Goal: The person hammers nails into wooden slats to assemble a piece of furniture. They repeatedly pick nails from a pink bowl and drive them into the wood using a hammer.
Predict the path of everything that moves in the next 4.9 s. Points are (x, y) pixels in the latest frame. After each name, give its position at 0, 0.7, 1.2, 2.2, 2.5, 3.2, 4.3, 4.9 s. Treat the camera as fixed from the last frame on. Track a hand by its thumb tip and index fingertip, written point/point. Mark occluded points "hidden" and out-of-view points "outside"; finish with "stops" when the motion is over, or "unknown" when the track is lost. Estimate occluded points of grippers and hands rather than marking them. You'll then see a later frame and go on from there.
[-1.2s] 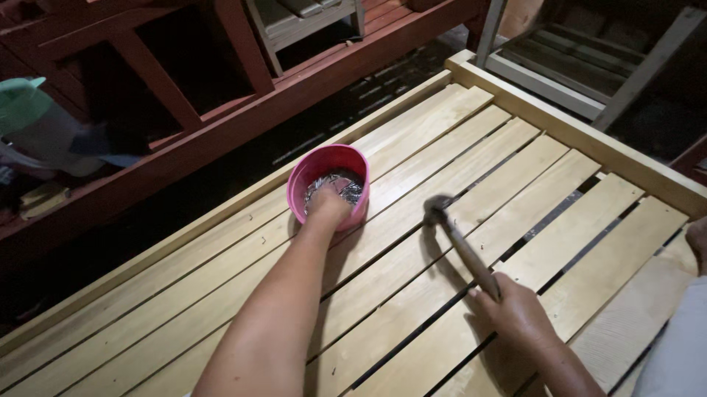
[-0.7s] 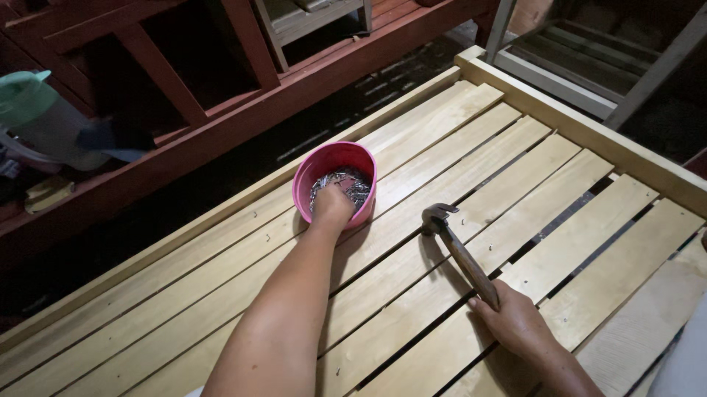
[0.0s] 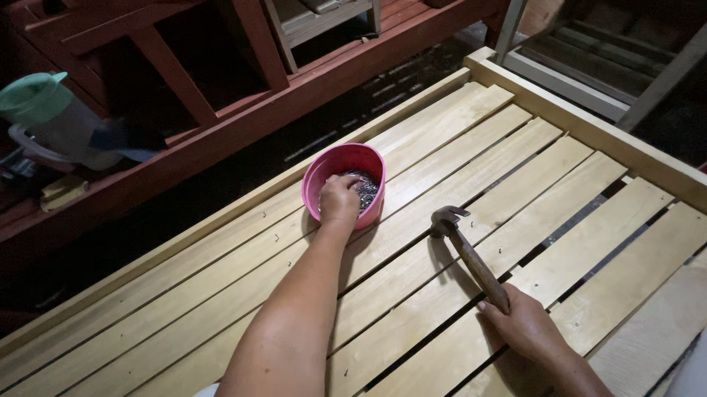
claw hammer with wooden handle: (467, 254) (467, 253) (467, 253) (496, 215) (493, 229) (493, 236) (487, 216) (482, 224)
small metal nail: hidden hidden hidden (391, 154) (437, 183) (443, 203) stops
left hand: (358, 182)/(359, 177) (351, 184)/(351, 171) (353, 180)/(357, 171) (394, 153)/(396, 145) (439, 182)/(436, 175) (442, 200)/(441, 200) stops
right hand: (480, 305)/(491, 309) (480, 305)/(490, 306) (479, 305)/(489, 304) (500, 267)/(511, 273) (502, 277)/(515, 282) (499, 286)/(511, 293) (487, 264)/(503, 271) (484, 269)/(496, 274)

